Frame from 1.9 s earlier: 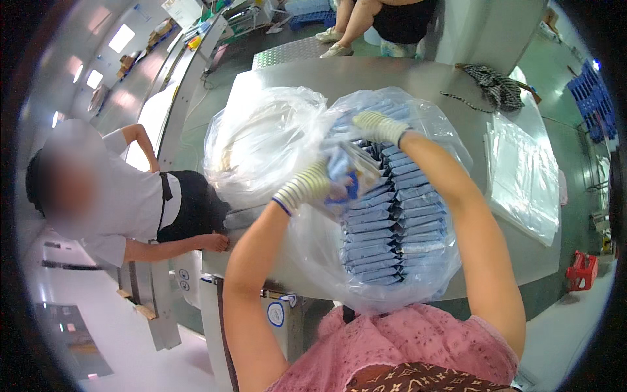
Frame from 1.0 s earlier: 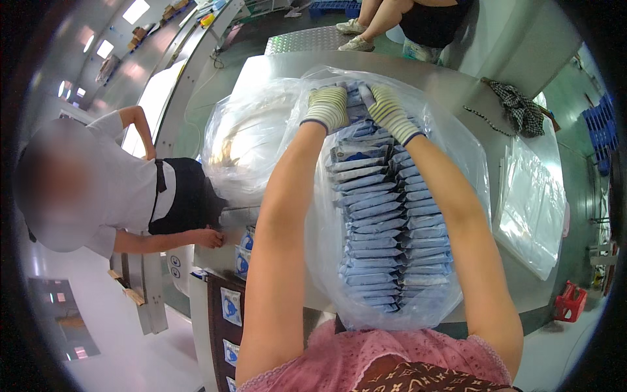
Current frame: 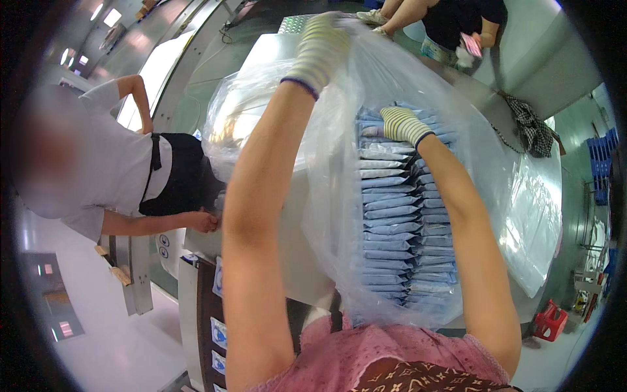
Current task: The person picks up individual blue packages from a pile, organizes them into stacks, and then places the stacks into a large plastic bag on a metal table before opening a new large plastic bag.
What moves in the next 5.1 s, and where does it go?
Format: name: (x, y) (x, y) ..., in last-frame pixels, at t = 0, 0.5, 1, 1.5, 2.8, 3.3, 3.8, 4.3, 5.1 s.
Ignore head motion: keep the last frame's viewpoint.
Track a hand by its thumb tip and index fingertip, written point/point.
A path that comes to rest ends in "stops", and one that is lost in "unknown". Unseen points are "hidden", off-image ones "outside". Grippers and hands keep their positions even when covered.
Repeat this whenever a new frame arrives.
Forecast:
large clear plastic bag of blue packets: (404, 186) (414, 201) (404, 207) (404, 207) (403, 212) (395, 192) (399, 186) (415, 202) (415, 202)
stack of blue packets: (377, 123) (399, 125) hidden hidden hidden hidden hidden hidden hidden
stack of blue packets: hidden (236, 260) (217, 275) (231, 258) (492, 198) (449, 118) (409, 107) hidden hidden
stack of blue packets: hidden hidden hidden hidden hidden hidden (233, 264) (233, 252) (261, 246)
left hand: (350, 40)/(347, 37) (359, 200)/(353, 182) (246, 259)/(243, 249) (240, 265)/(230, 255) (445, 225)/(463, 166) (429, 134)/(428, 95) (427, 124)/(420, 113) (249, 254)/(237, 239) (259, 230)/(259, 225)
right hand: (369, 133)/(379, 110) (506, 195)/(512, 182) (467, 330)/(471, 286) (272, 277)/(275, 266) (450, 191)/(455, 172) (457, 133)/(460, 132) (444, 117)/(447, 109) (327, 344)/(317, 323) (264, 234)/(275, 225)

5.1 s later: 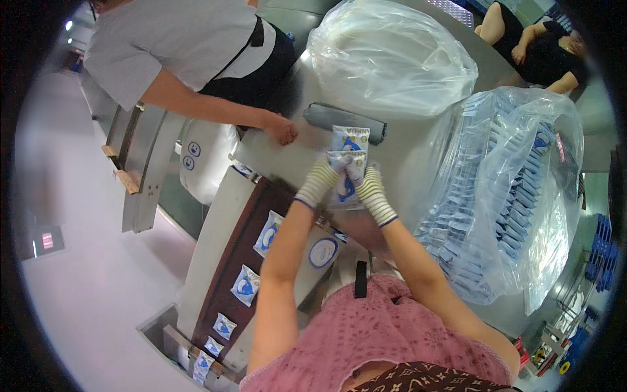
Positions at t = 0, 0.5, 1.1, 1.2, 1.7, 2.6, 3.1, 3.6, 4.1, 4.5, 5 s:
large clear plastic bag of blue packets: (502, 191) (502, 191) (486, 181) (479, 179) (501, 192) (508, 193) (508, 193) (508, 193) (508, 193) (508, 193) (501, 194)
stack of blue packets: (346, 176) (482, 226) (548, 143) (546, 140) (540, 139) hidden hidden hidden hidden hidden hidden
stack of blue packets: hidden hidden hidden hidden (392, 204) (298, 206) (295, 202) (356, 169) (449, 187) (544, 215) (538, 172)
left hand: (354, 158)/(347, 153) (463, 256)/(490, 197) (533, 170)/(547, 144) (527, 165)/(547, 142) (526, 167)/(547, 142) (350, 194)/(344, 171) (296, 198)/(288, 189) (353, 176)/(350, 161) (415, 215)/(430, 175) (533, 231)/(543, 194) (516, 187)/(546, 162)
right hand: (351, 165)/(363, 160) (487, 257)/(498, 208) (556, 175)/(550, 162) (553, 161)/(544, 150) (565, 211)/(574, 213) (438, 309)/(434, 277) (358, 211)/(358, 200) (352, 166)/(353, 163) (440, 232)/(467, 173) (518, 211)/(518, 196) (564, 175)/(548, 161)

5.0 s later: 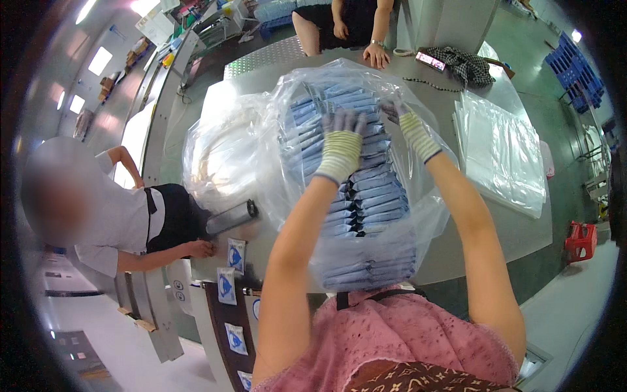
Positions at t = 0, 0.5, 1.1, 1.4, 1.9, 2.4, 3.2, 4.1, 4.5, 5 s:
stack of blue packets: hidden hidden (215, 329) (232, 334) (233, 272) (283, 266) (294, 252) (388, 175) (388, 169) (376, 167)
left hand: (359, 157)/(358, 113) (362, 149)/(342, 125) (357, 326)/(363, 313) (238, 319)/(229, 316) (240, 265)/(233, 265) (298, 273)/(289, 263) (296, 257)/(290, 250) (385, 186)/(383, 153) (379, 189)/(379, 148) (371, 188)/(346, 149)
right hand: (397, 94)/(383, 99) (370, 156)/(358, 114) (392, 142)/(383, 113) (402, 132)/(386, 100) (406, 137)/(405, 110) (397, 145)/(390, 109) (386, 153)/(366, 109) (388, 130)/(380, 100) (440, 270)/(433, 243) (391, 185)/(392, 136)

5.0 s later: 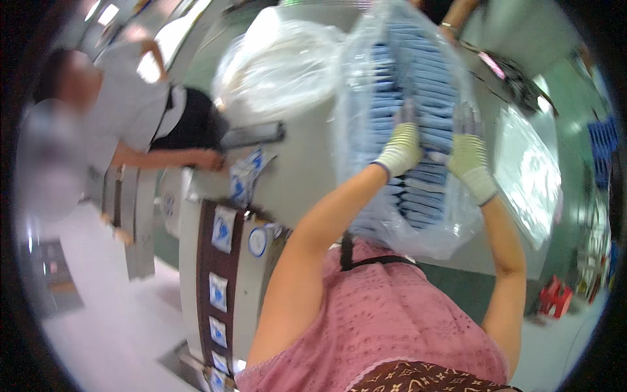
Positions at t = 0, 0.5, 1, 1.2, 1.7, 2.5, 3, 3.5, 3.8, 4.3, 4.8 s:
large clear plastic bag of blue packets: (409, 135) (409, 135) (409, 135) (409, 135) (409, 135) (408, 134) (423, 138) (412, 139) stops
stack of blue packets: (222, 229) (214, 253) (244, 187) (265, 180) (286, 167) (436, 163) (435, 170) (425, 164) hidden hidden hidden
stack of blue packets: hidden hidden hidden hidden hidden hidden hidden hidden (209, 243) (228, 255) (252, 186)
left hand: (419, 148)/(409, 101) (240, 227)/(227, 215) (245, 184)/(238, 182) (276, 189)/(266, 185) (291, 166)/(280, 164) (421, 186)/(433, 157) (412, 193)/(430, 157) (400, 264)/(411, 249) (357, 249)/(359, 216) (235, 252)/(226, 247) (265, 192)/(259, 181)
right hand: (438, 152)/(457, 108) (454, 151)/(451, 108) (457, 151)/(456, 107) (459, 157)/(458, 111) (443, 158)/(447, 110) (465, 142)/(497, 114) (514, 207)/(530, 181) (442, 188)/(440, 141) (451, 190)/(452, 142) stops

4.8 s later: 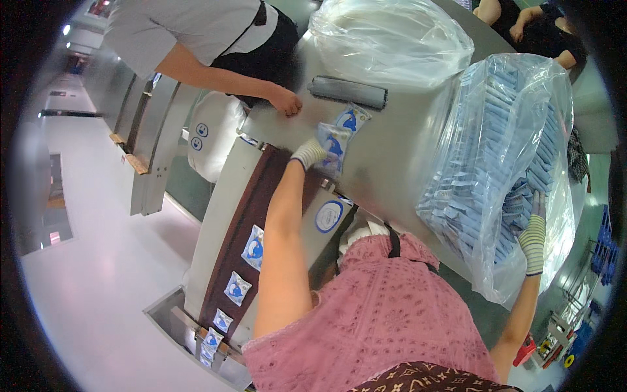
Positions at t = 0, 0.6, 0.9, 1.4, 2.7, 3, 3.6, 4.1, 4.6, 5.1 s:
large clear plastic bag of blue packets: (500, 171) (500, 171) (500, 171) (511, 188) (499, 173) (499, 173) (499, 173) (499, 173) (499, 173) (502, 180)
stack of blue packets: (331, 149) (360, 123) (402, 145) (522, 249) (512, 238) hidden hidden hidden hidden hidden
stack of blue packets: hidden hidden hidden hidden (312, 205) (312, 205) (298, 158) (371, 183) (387, 133) (475, 125)
left hand: (336, 158)/(328, 143) (364, 126)/(349, 117) (393, 148)/(390, 131) (491, 260)/(511, 227) (463, 268)/(472, 251) (363, 204)/(365, 186) (307, 152)/(300, 148) (370, 186)/(363, 172) (395, 134)/(382, 124) (446, 156)/(451, 126)
right hand: (515, 229)/(538, 191) (509, 229)/(533, 190) (508, 227)/(532, 188) (490, 307)/(491, 292) (490, 261)/(519, 222) (487, 249)/(520, 215) (494, 243)/(527, 215) (493, 246)/(523, 222) (488, 246)/(522, 216) (447, 270)/(455, 240)

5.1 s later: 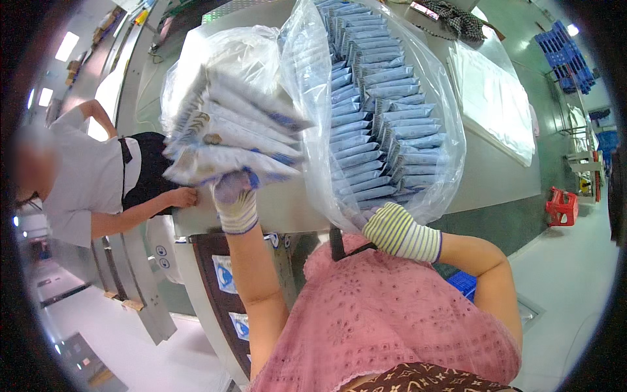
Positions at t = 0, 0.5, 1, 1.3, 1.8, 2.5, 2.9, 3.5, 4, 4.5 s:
large clear plastic bag of blue packets: (372, 113) (364, 111) (362, 115) (362, 97) (363, 108) stops
stack of blue packets: (235, 132) (376, 178) (356, 188) hidden hidden hidden hidden hidden hidden hidden
stack of blue packets: hidden hidden hidden (217, 299) (233, 307) (232, 205) (278, 207) (242, 173) (286, 178) (368, 99)
left hand: (237, 174)/(235, 146) (368, 187)/(365, 163) (345, 179)/(332, 169) (367, 192)/(350, 188) (226, 278)/(219, 278) (238, 201)/(230, 206) (289, 207)/(287, 196) (236, 164)/(237, 172) (297, 182)/(282, 171) (363, 130)/(344, 78)
right hand: (369, 235)/(347, 209) (362, 253)/(346, 244) (368, 227)/(355, 158) (386, 200)/(360, 151) (389, 195)/(365, 144) (389, 204)/(372, 143) (392, 201)/(368, 145) (384, 206)/(365, 149) (377, 203)/(358, 150) (374, 205)/(356, 159)

